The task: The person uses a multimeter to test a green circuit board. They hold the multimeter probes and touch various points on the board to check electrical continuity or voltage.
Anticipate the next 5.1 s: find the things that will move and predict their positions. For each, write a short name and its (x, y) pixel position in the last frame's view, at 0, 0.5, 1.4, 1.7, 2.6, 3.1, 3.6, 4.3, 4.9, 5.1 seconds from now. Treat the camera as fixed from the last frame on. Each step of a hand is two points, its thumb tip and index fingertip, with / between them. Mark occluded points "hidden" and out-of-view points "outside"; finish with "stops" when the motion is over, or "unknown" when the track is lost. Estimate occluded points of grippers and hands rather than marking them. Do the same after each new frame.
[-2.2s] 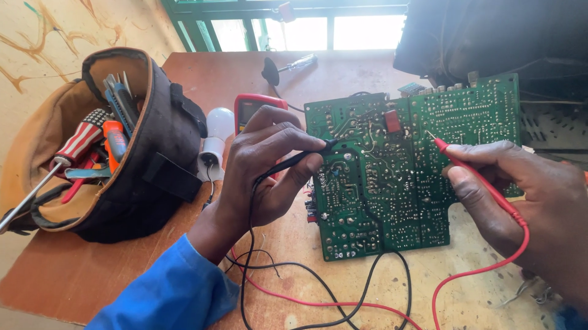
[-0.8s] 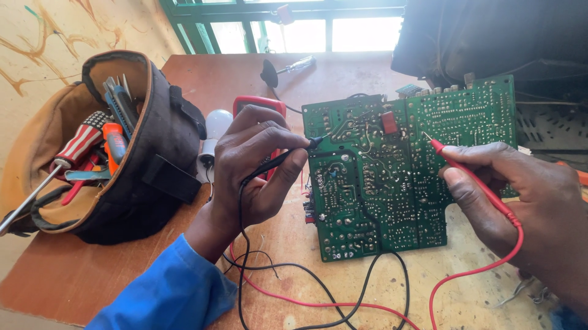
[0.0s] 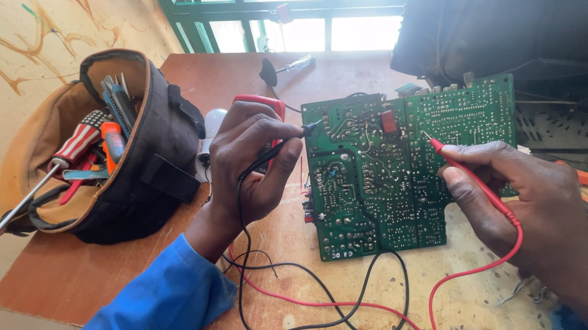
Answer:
black multimeter probe: (280, 147) (283, 146) (288, 138) (288, 139) (288, 138) (309, 146) (309, 147) (300, 156) (291, 156) (291, 156)
left hand: (299, 141)/(301, 142) (301, 140)/(303, 136) (303, 136)/(305, 128) (301, 137)/(302, 129) (303, 136)/(305, 130) (321, 149)/(323, 131) (323, 152)/(328, 136) (320, 155)/(324, 147) (313, 152)/(314, 149) (311, 151)/(314, 149)

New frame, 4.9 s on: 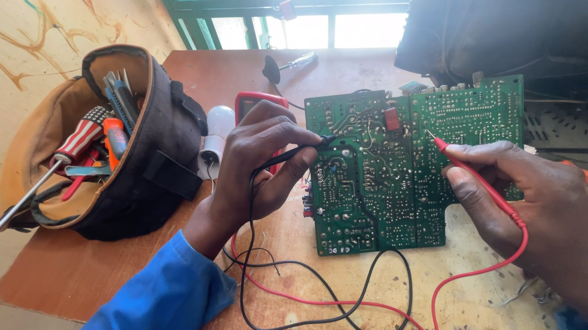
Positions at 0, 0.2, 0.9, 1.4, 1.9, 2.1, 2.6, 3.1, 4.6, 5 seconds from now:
black multimeter probe: (294, 153) (294, 153) (284, 154) (280, 153) (281, 149) (281, 145) (284, 145) stops
red multimeter probe: (473, 172) (473, 172) (473, 174) (473, 174) (473, 174) (474, 173) (473, 173) (473, 172) (469, 166) (449, 188)
left hand: (316, 150)/(317, 146) (314, 149)/(317, 147) (304, 146)/(310, 147) (298, 144)/(304, 148) (300, 140)/(304, 144) (296, 138)/(302, 140) (299, 137)/(303, 139) (303, 136)/(305, 136) (305, 138)/(306, 131) (309, 140)/(310, 133)
right hand: (454, 172)/(450, 147) (454, 172)/(449, 149) (453, 172)/(449, 147) (453, 172)/(449, 148) (453, 173)/(449, 149) (452, 172)/(448, 147) (452, 172)/(449, 147) (454, 172)/(448, 147) (448, 169)/(450, 142) (429, 191)/(427, 170)

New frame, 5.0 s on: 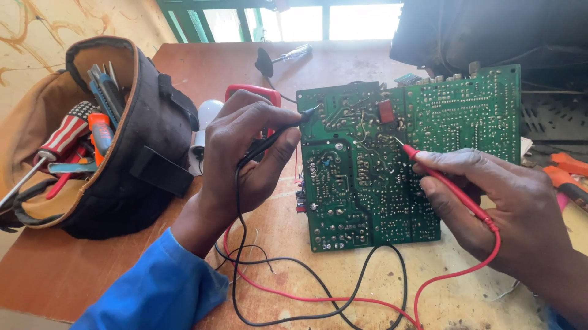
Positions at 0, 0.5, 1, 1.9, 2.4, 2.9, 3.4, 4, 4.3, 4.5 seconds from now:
red multimeter probe: (445, 181) (433, 183) (429, 180) (435, 184) (468, 182) (470, 185) (470, 195) stops
right hand: (425, 184)/(422, 163) (418, 190)/(409, 162) (414, 191)/(401, 158) (425, 193)/(406, 162) (440, 179)/(439, 168) (446, 178)/(444, 167) (446, 192)/(436, 184) (449, 190)/(440, 183) (445, 194)/(437, 187) (444, 191)/(439, 186)

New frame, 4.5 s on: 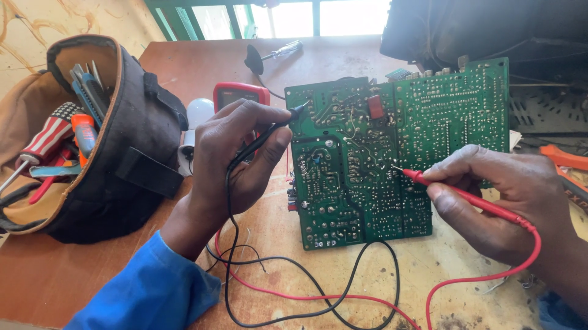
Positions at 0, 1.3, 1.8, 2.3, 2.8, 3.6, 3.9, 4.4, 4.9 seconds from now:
red multimeter probe: (458, 193) (510, 123) (497, 133) (505, 128) (504, 129) (501, 129) (512, 123) stops
right hand: (434, 187)/(429, 181) (485, 114)/(492, 101) (476, 124)/(480, 110) (484, 118)/(491, 107) (481, 121)/(488, 110) (479, 122)/(487, 109) (491, 112)/(497, 102) stops

